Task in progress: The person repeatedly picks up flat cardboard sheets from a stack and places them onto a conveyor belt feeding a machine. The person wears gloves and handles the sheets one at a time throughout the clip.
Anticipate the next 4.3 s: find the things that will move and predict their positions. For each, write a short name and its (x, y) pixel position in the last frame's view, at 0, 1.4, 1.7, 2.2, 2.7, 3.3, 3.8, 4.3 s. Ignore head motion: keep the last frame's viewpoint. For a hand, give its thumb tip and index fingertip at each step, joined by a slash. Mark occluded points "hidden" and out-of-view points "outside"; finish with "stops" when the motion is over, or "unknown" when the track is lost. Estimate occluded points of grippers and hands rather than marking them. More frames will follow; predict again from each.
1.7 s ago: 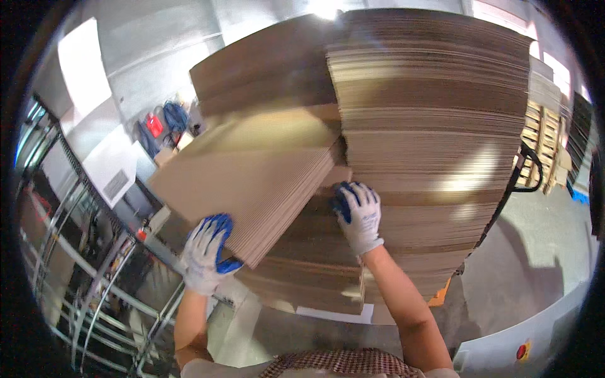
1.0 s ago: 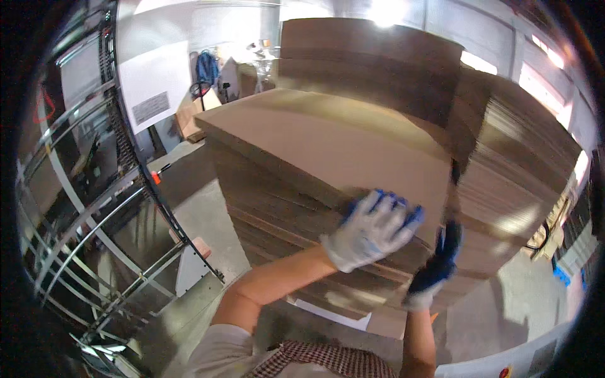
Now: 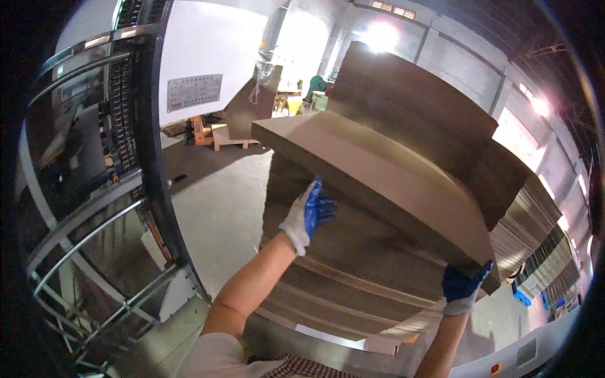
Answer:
bundle of corrugated cardboard sheets: (392, 180) (372, 246) (424, 363) hidden hidden hidden hidden hidden
left hand: (314, 183)/(324, 186) (260, 210)/(273, 203) (289, 309)/(324, 309) outside unknown
right hand: (488, 261)/(478, 248) outside unknown

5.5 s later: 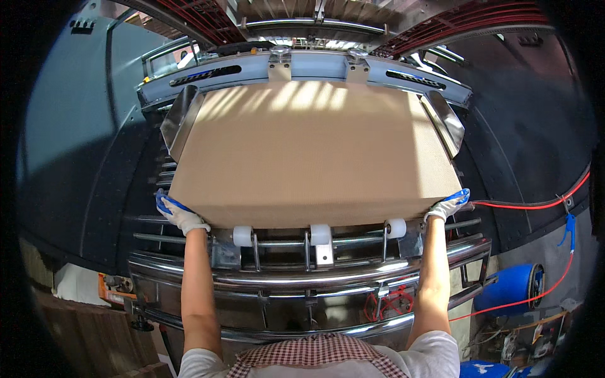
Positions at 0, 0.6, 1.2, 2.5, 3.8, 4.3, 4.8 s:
bundle of corrugated cardboard sheets: (312, 144) (294, 140) (273, 137) (288, 140) (259, 196) hidden hidden
left hand: (165, 196)/(161, 194) (271, 228)/(255, 195) (263, 208)/(260, 194) (278, 214)/(256, 186) outside outside unknown
right hand: (468, 193)/(469, 188) (416, 139)/(426, 120) (296, 95)/(305, 81) (361, 193)/(356, 174) outside outside outside

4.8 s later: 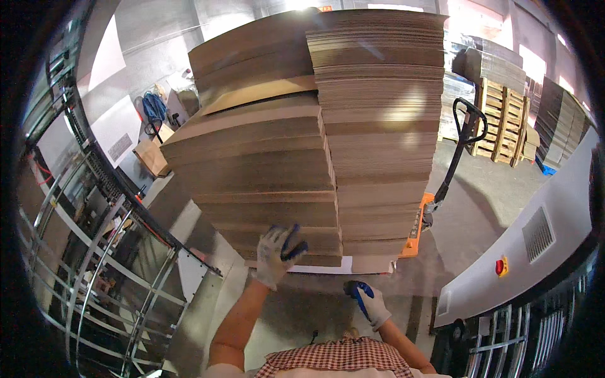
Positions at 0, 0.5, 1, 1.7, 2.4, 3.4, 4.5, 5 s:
bundle of corrugated cardboard sheets: (248, 117) (252, 117) (251, 117) (249, 117) (225, 123) (231, 139) outside hidden
left hand: (306, 252)/(295, 230) (299, 137)/(295, 110) (298, 130)/(297, 108) (297, 124)/(299, 107) (242, 171)/(236, 164) (158, 170)/(163, 163) (358, 320)/(380, 309) unknown
right hand: (357, 289)/(352, 287) (362, 260)/(357, 259) (350, 223)/(348, 219) (327, 103)/(321, 114) (315, 110)/(314, 113) (308, 152)/(309, 151) unknown

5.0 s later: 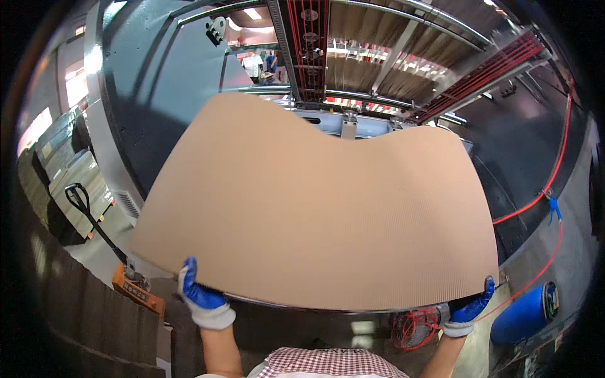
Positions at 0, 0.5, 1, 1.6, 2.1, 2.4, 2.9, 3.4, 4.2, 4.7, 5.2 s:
bundle of corrugated cardboard sheets: (321, 213) (373, 180) (370, 179) (365, 171) (355, 173) (364, 173) (373, 173) (372, 175) (368, 172) (355, 173) (357, 175)
left hand: (187, 259)/(194, 242) (306, 179)/(304, 174) (306, 189)/(306, 190) (305, 198)/(304, 202) (311, 195)/(311, 193) (289, 184)/(279, 184) (270, 173)/(263, 177) (260, 179)/(255, 181) (268, 181)/(263, 181) (273, 182)/(268, 182) (282, 179)/(275, 179)
right hand: (491, 279)/(479, 258) (484, 209)/(474, 204) (470, 204)/(460, 203) (462, 199)/(454, 211) (453, 197)/(448, 204) (471, 204)/(468, 203) (471, 200)/(473, 200) (471, 199)/(469, 197) (476, 199)/(476, 199) (373, 130)/(379, 118) (346, 150)/(350, 143)

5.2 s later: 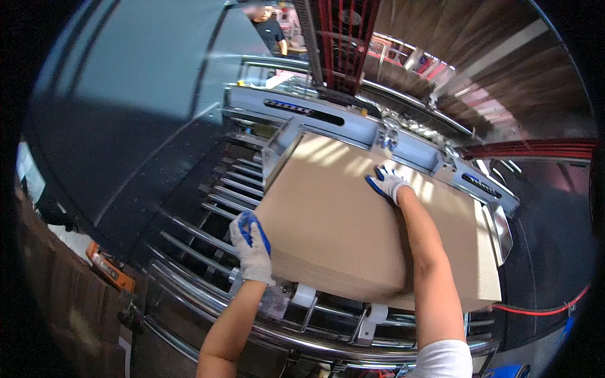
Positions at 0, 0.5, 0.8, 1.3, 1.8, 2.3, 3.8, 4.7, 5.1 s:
bundle of corrugated cardboard sheets: (373, 215) (386, 208) (386, 208) (386, 208) (386, 208) (386, 208) hidden hidden hidden
left hand: (253, 221)/(245, 215) (278, 318)/(261, 299) outside outside outside outside outside unknown
right hand: (368, 179)/(375, 167) outside/(333, 353) outside outside outside outside/(311, 374) unknown

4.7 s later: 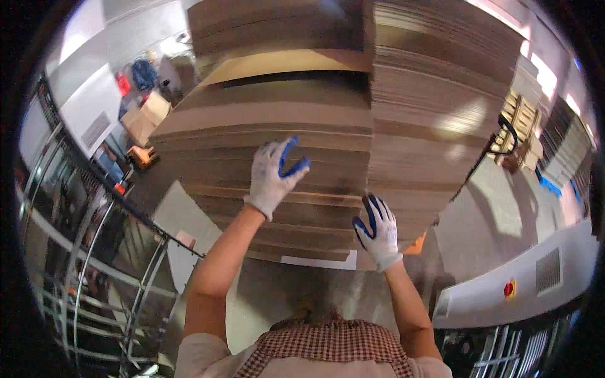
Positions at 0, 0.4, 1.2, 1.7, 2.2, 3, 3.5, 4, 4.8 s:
thin bundle of corrugated cardboard sheets: (269, 109) (279, 111) (283, 110) (281, 105) (272, 96) (239, 103) (253, 206) (333, 302) hidden
left hand: (305, 169)/(293, 141) (327, 136)/(319, 109) (324, 134)/(316, 110) (322, 117)/(321, 100) (322, 95)/(318, 78) (255, 175)/(263, 167) (162, 273)/(169, 255) (233, 330)/(246, 323) outside
right hand: (357, 225)/(369, 199) (360, 175)/(374, 152) (362, 168)/(372, 154) (358, 168)/(370, 151) (340, 112)/(340, 108) (336, 99)/(327, 99) (404, 233)/(394, 222) (440, 347)/(426, 341) unknown

